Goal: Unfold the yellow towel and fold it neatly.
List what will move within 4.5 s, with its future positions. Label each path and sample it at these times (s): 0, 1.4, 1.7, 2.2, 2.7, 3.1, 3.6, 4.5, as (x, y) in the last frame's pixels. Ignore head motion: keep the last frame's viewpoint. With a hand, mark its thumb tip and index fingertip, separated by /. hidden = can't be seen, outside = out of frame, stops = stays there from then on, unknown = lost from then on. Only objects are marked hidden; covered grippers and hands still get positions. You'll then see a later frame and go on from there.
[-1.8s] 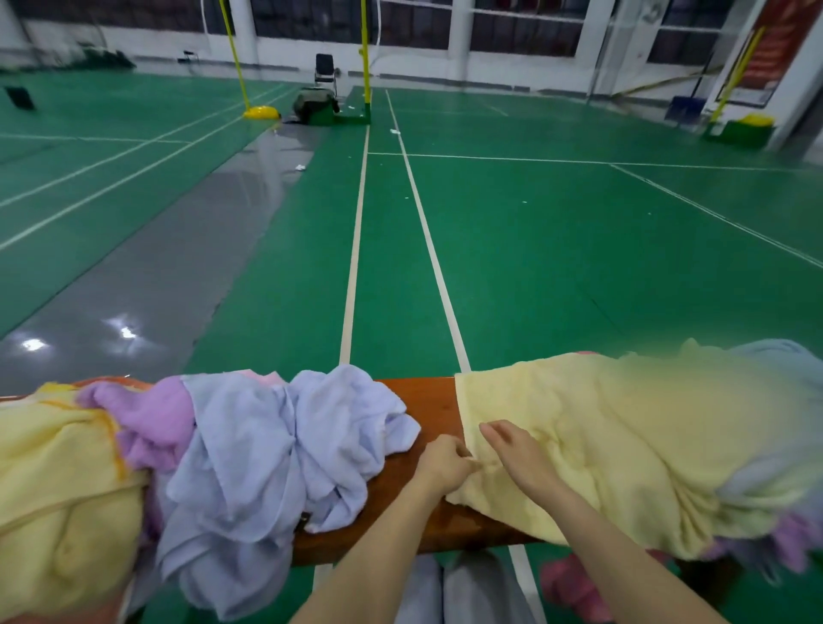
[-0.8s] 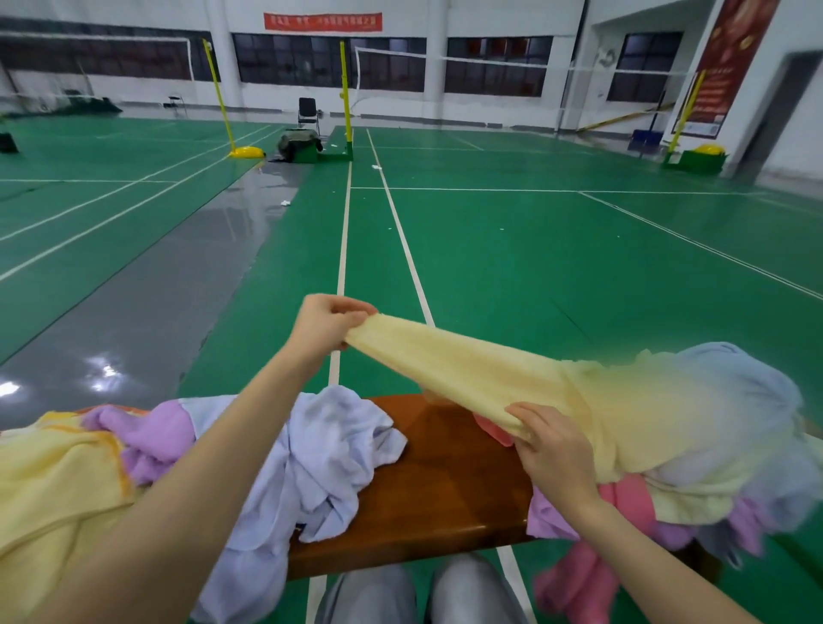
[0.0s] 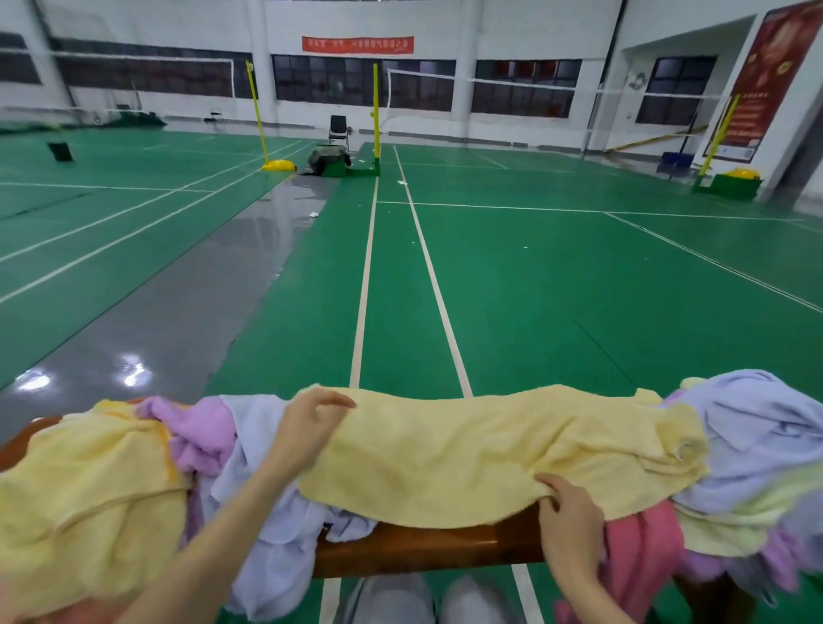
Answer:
pale yellow towel: (495, 453) (516, 463) (515, 463) (513, 463) (472, 464) (463, 462) (463, 461) (444, 441)
left hand: (343, 408)/(358, 408) (423, 499)/(457, 504) (402, 514)/(431, 510) (405, 513)/(430, 507) (404, 501)/(427, 494) (413, 468)/(415, 479) (416, 485)/(425, 469) (363, 341)/(362, 321)
right hand: (549, 502)/(537, 477) (647, 476)/(649, 481) (649, 479)/(670, 487) (649, 490)/(657, 497) (506, 456)/(496, 433) (431, 515)/(418, 501) (424, 519)/(419, 495) (520, 519)/(523, 514)

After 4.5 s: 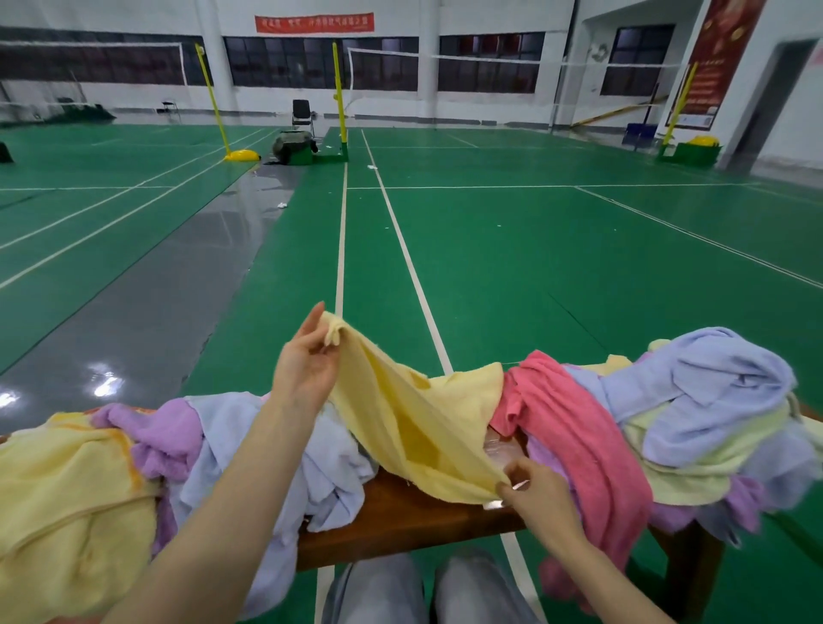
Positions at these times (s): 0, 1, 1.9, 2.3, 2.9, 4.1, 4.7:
pale yellow towel: (418, 422) (402, 400) (388, 328) (423, 313) (409, 223) (437, 510) (427, 462)
left hand: (328, 328)/(325, 307) (268, 369)/(269, 338) (250, 249)/(253, 249) (261, 166)/(271, 188) (264, 124)/(271, 132) outside/(283, 615) (305, 410)/(304, 416)
right hand: (499, 490)/(501, 486) (523, 419)/(517, 401) (540, 303)/(557, 298) (548, 208)/(558, 188) (563, 164)/(569, 160) (631, 563)/(620, 545) (528, 396)/(544, 403)

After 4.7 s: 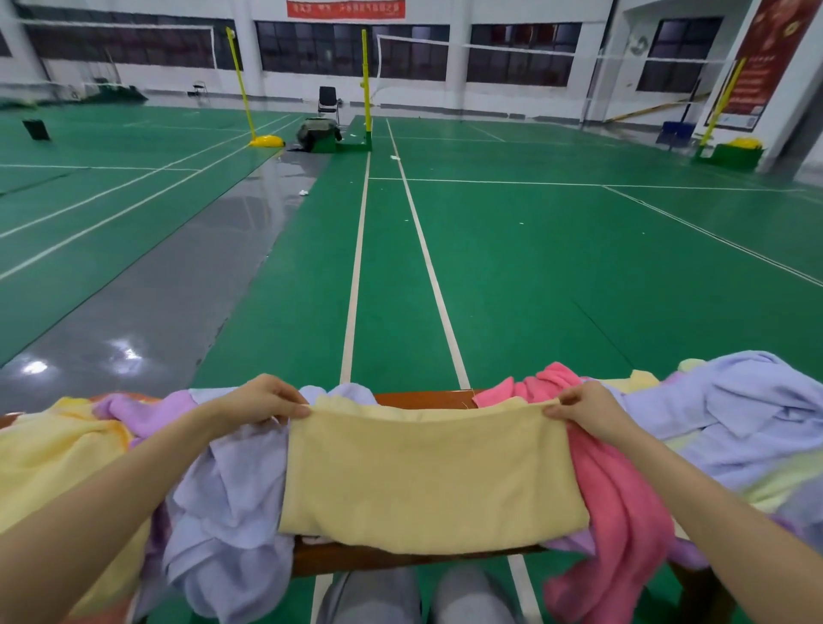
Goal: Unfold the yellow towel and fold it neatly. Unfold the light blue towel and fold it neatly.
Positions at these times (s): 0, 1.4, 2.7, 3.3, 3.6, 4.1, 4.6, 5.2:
pale yellow towel: (432, 476) (441, 445) (359, 416) (325, 430) (351, 441) (452, 447) (453, 431) (445, 469)
light blue towel: (328, 399) (328, 399) (328, 399) (328, 399) (328, 399) (328, 399) (328, 399) (322, 415)
left hand: (308, 413)/(307, 418) (573, 506)/(557, 476) (399, 390)/(411, 386) (326, 412)/(357, 390) (350, 419)/(375, 411) (413, 453)/(432, 434) (421, 482)/(424, 436) unknown
right hand: (544, 412)/(561, 420) (593, 423)/(577, 429) (413, 347)/(391, 370) (408, 402)/(409, 396) (413, 441)/(420, 454) (514, 438)/(518, 443) unknown

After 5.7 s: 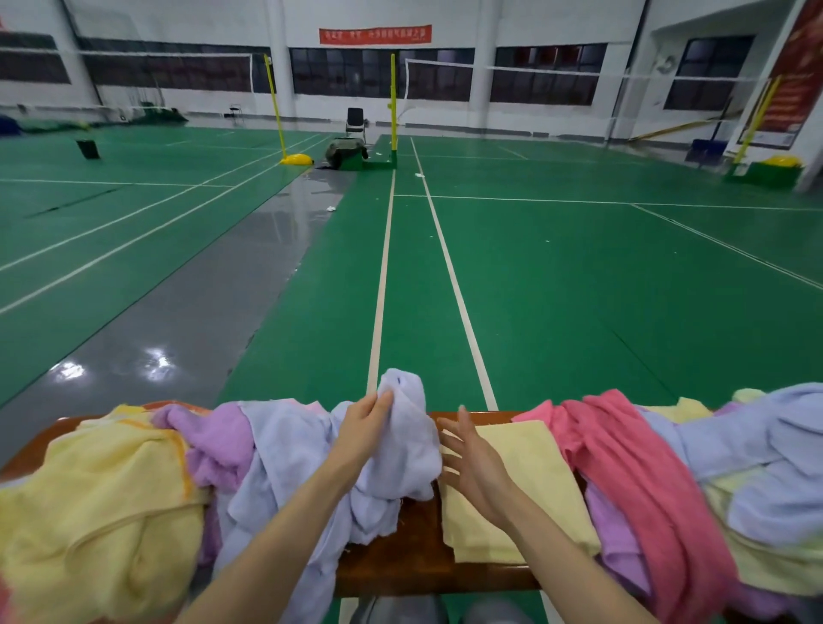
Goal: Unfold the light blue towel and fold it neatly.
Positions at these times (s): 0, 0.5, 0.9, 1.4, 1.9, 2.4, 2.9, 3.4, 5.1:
light blue towel: (392, 450) (450, 464) (453, 459) (427, 463) (436, 468) (441, 458) (477, 452) (489, 466) (539, 439)
left hand: (391, 387)/(400, 411) (411, 532)/(405, 450) (395, 475)/(415, 452) (422, 467)/(423, 482) (439, 498)/(440, 461) (443, 503)/(439, 461) (430, 415)/(441, 424) (479, 483)/(450, 469) (429, 414)/(395, 409)
right hand: (450, 413)/(428, 426) (559, 435)/(551, 448) (547, 471)/(547, 471) (441, 493)/(449, 445) (471, 459)/(480, 473) (485, 446)/(489, 459) (535, 411)/(532, 418) (557, 410)/(553, 426) (659, 379)/(621, 396)

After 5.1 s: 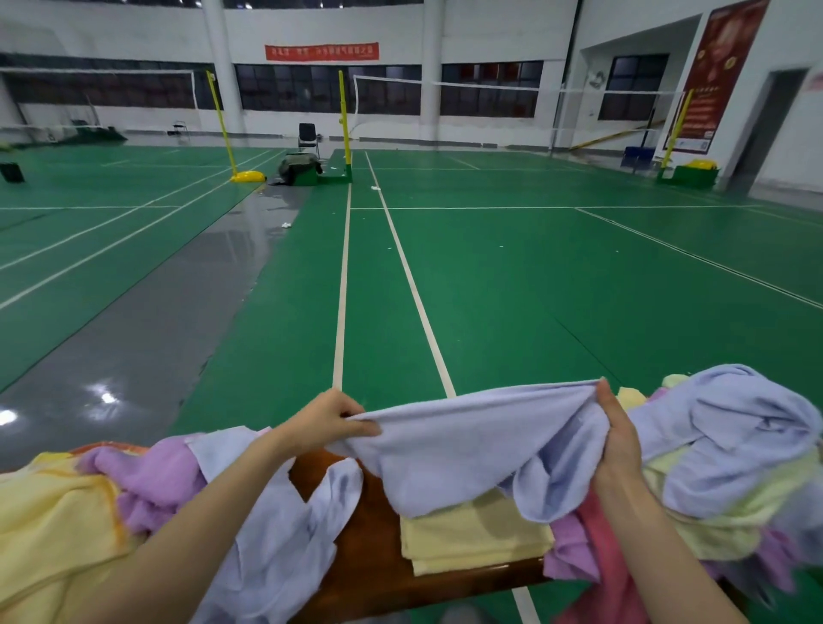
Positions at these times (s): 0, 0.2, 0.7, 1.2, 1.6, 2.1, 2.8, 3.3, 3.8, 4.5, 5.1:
light blue towel: (476, 444) (462, 461) (433, 473) (423, 482) (420, 483) (425, 467) (402, 392) (387, 398) (387, 404) (396, 363) (406, 342)
left hand: (379, 428)/(342, 427) (359, 423)/(333, 433) (369, 446)/(404, 447) (413, 459)/(404, 433) (413, 442)/(420, 422) (413, 399)/(403, 406) (322, 296)/(324, 295) (266, 304)/(267, 302) (238, 312)/(243, 307) (259, 262)/(261, 258) (248, 221)/(250, 212)
right hand: (589, 374)/(560, 392) (551, 394)/(546, 400) (458, 402)/(454, 386) (407, 439)/(410, 412) (413, 437)/(400, 434) (430, 450)/(429, 426) (486, 390)/(496, 384) (533, 387)/(518, 381) (522, 382)/(516, 377) (533, 287)/(540, 275) (560, 221)/(555, 234)

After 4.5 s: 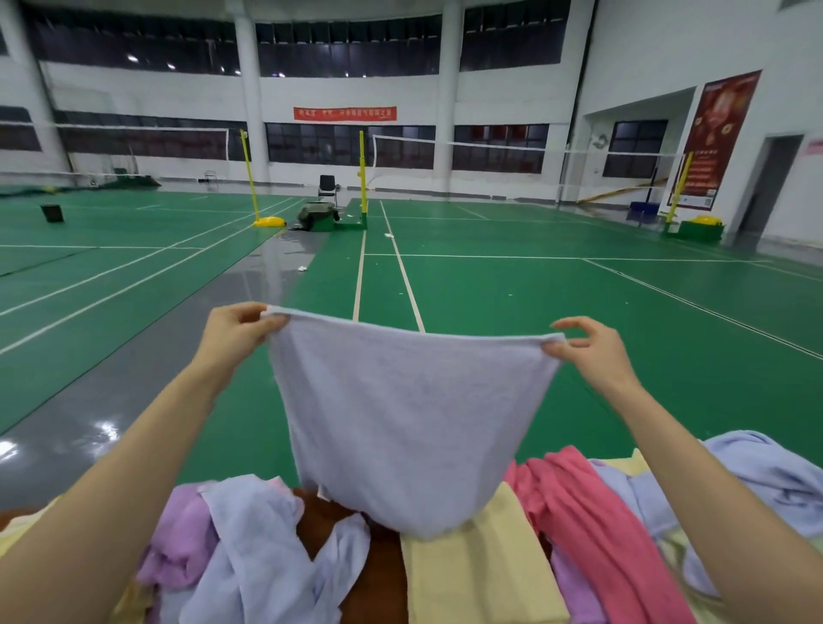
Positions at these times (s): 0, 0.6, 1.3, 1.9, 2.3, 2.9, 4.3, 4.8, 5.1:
light blue towel: (409, 418) (420, 400) (430, 417) (438, 454) (452, 443) (482, 429) (481, 529) (467, 533) (472, 543)
left hand: (286, 318)/(288, 314) (280, 282)/(283, 274) (337, 311)/(336, 314) (428, 337)/(451, 337) (419, 416)/(420, 396) (423, 328)/(425, 322) (419, 470)/(416, 483) (424, 482)/(432, 463) (464, 533)/(459, 541)
right hand: (542, 347)/(549, 336) (566, 291)/(562, 300) (525, 310)/(532, 334) (433, 352)/(436, 335) (471, 331)/(464, 342) (543, 316)/(531, 311) (514, 466)/(505, 471) (495, 482)/(492, 464) (487, 508)/(480, 508)

